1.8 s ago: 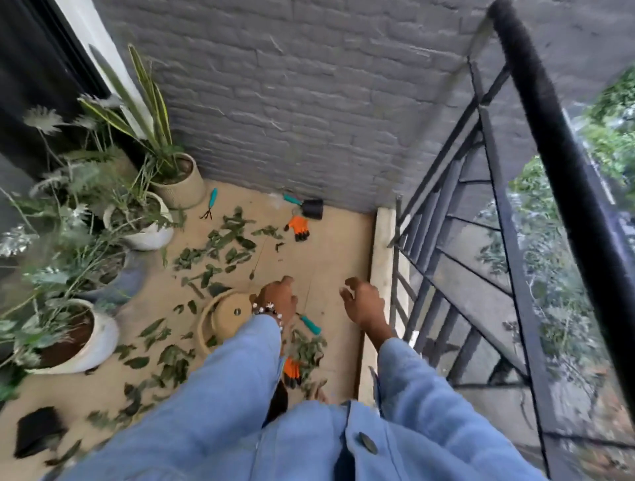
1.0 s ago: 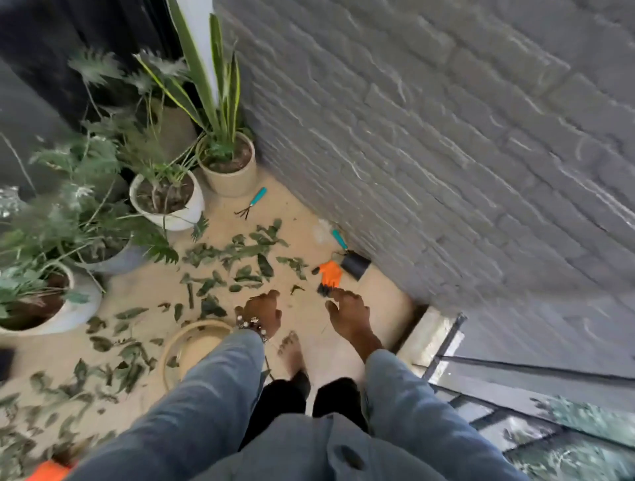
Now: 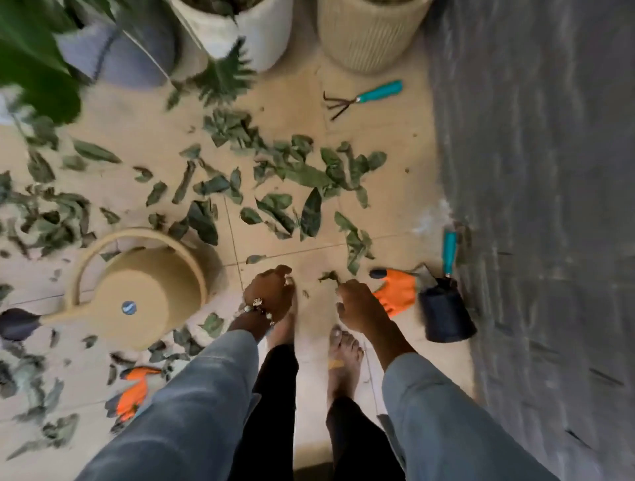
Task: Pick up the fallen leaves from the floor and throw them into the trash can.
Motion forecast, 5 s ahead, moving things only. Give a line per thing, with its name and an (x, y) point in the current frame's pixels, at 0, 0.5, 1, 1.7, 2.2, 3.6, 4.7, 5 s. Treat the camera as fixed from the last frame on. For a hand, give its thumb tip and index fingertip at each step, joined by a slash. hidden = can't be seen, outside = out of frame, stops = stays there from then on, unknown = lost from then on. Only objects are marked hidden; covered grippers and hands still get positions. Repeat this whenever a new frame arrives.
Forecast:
bunch of fallen green leaves: (354, 244) (326, 274) (299, 270) (285, 281) (313, 274) (307, 263) (302, 255) (316, 241)
left hand: (288, 283)/(289, 269) (294, 263)/(294, 267) (286, 261)/(300, 261) (276, 263)/(289, 276) (313, 252)/(317, 269) (303, 245)/(312, 253) (293, 242)/(304, 248) (310, 223)/(321, 230)
right hand: (339, 301)/(337, 289) (329, 284)/(327, 279) (341, 275)/(336, 271) (317, 288)/(313, 290) (324, 266)/(322, 261) (324, 250)/(322, 253) (318, 236)/(318, 236) (322, 255)/(308, 242)

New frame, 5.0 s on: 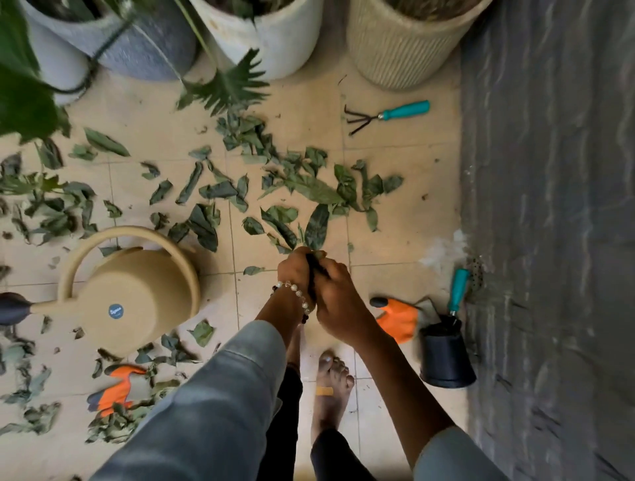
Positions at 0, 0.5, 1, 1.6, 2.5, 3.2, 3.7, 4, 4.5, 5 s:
bunch of fallen green leaves: (315, 270) (322, 233) (291, 247) (315, 240) (318, 207) (325, 203) (316, 205) (310, 207) (331, 198) (310, 216)
left hand: (311, 249)/(322, 258) (315, 202)/(316, 222) (275, 285)/(274, 279) (301, 276)/(279, 265) (321, 179)/(321, 194) (328, 177)/(328, 190) (318, 179)/(318, 195) (311, 181)/(313, 196) (327, 181)/(334, 188) (306, 199)/(308, 202)
right hand: (317, 291)/(305, 271) (320, 249)/(314, 239) (356, 254)/(355, 247) (371, 223)/(369, 222) (407, 183)/(404, 181) (380, 184)/(375, 183) (364, 175)/(368, 143) (369, 176)/(366, 171) (324, 185)/(324, 188) (332, 184)/(329, 184)

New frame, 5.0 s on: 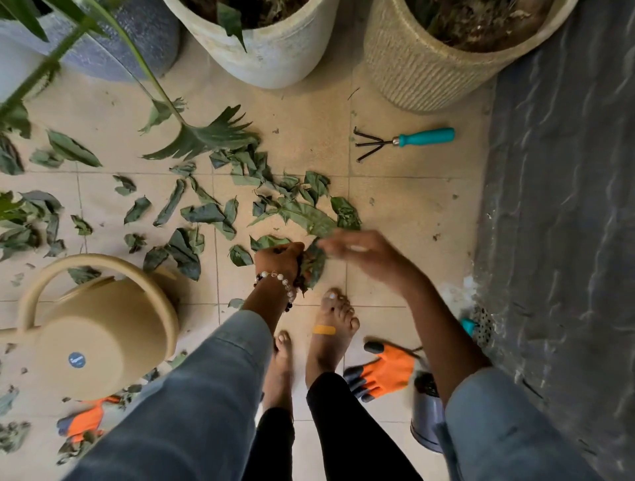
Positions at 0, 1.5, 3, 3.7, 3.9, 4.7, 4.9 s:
bunch of fallen green leaves: (303, 268) (255, 315) (234, 320) (223, 316) (216, 320) (203, 355) (200, 365)
left hand: (299, 247)/(302, 252) (244, 278)/(261, 294) (226, 297)/(236, 302) (209, 289)/(218, 293) (199, 295)/(210, 299) unknown
right hand: (330, 244)/(327, 239) (300, 288)/(285, 273) (321, 269)/(332, 251) (259, 273)/(260, 267) (256, 276)/(258, 277) unknown

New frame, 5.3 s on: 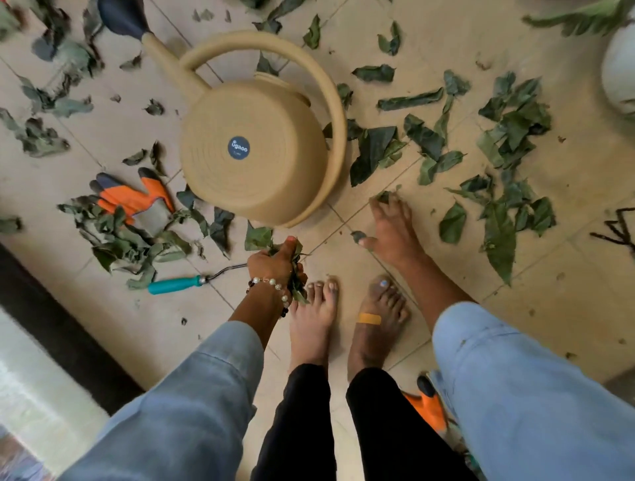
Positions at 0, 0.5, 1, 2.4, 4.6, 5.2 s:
bunch of fallen green leaves: (296, 272) (308, 272) (355, 251) (396, 247) hidden hidden
left hand: (295, 239)/(297, 253) (317, 234)/(319, 250) (390, 213)/(393, 229) (475, 227)/(468, 236) unknown
right hand: (361, 237)/(375, 195) (367, 231)/(362, 227) (409, 238)/(395, 228) (514, 256)/(513, 255) unknown

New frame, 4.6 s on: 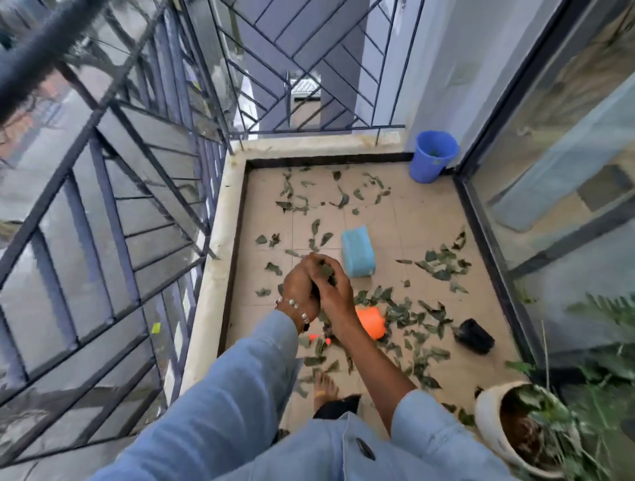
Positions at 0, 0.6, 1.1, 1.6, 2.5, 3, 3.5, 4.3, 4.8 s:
bunch of fallen green leaves: (323, 272) (331, 157) (363, 116) (417, 107) (431, 152) (431, 152) (431, 152) hidden hidden
left hand: (314, 255)/(324, 260) (308, 119)/(332, 129) (350, 69)/(365, 83) (420, 67)/(426, 66) (441, 112)/(438, 125) (446, 95)/(448, 96) (454, 96)/(453, 104) (325, 173)/(326, 187) (296, 258)/(295, 270)
right hand: (305, 259)/(308, 255) (315, 122)/(319, 127) (356, 74)/(361, 74) (422, 61)/(425, 61) (449, 132)/(443, 136) (453, 102)/(448, 102) (440, 108)/(439, 116) (291, 179)/(287, 188) (255, 256)/(250, 265)

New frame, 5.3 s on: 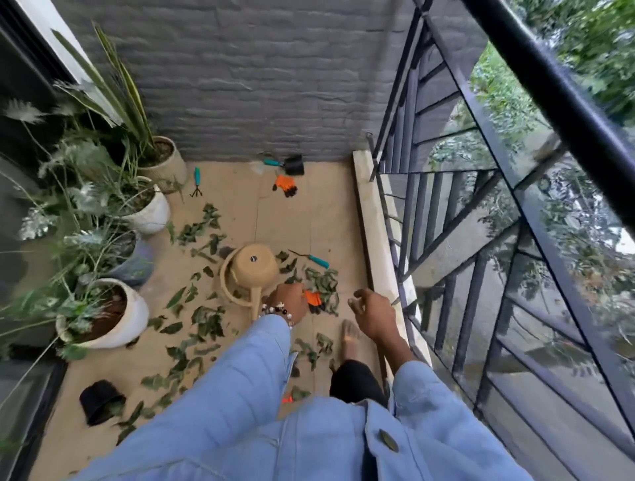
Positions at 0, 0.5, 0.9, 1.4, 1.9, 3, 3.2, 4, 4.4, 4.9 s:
left hand: (304, 291)/(303, 286) (327, 183)/(325, 183) (299, 139)/(296, 140) (249, 109)/(245, 114) (219, 120)/(215, 128) (218, 212)/(219, 211) (215, 220)/(216, 219) (216, 219)/(218, 218) (211, 226)/(218, 218) (210, 216)/(214, 209)
right hand: (351, 292)/(356, 289) (362, 181)/(364, 184) (327, 135)/(329, 140) (269, 89)/(274, 103) (228, 98)/(228, 104) (206, 199)/(202, 201) (206, 206)/(201, 208) (223, 207)/(219, 208) (219, 213)/(221, 214) (214, 209)/(215, 209)

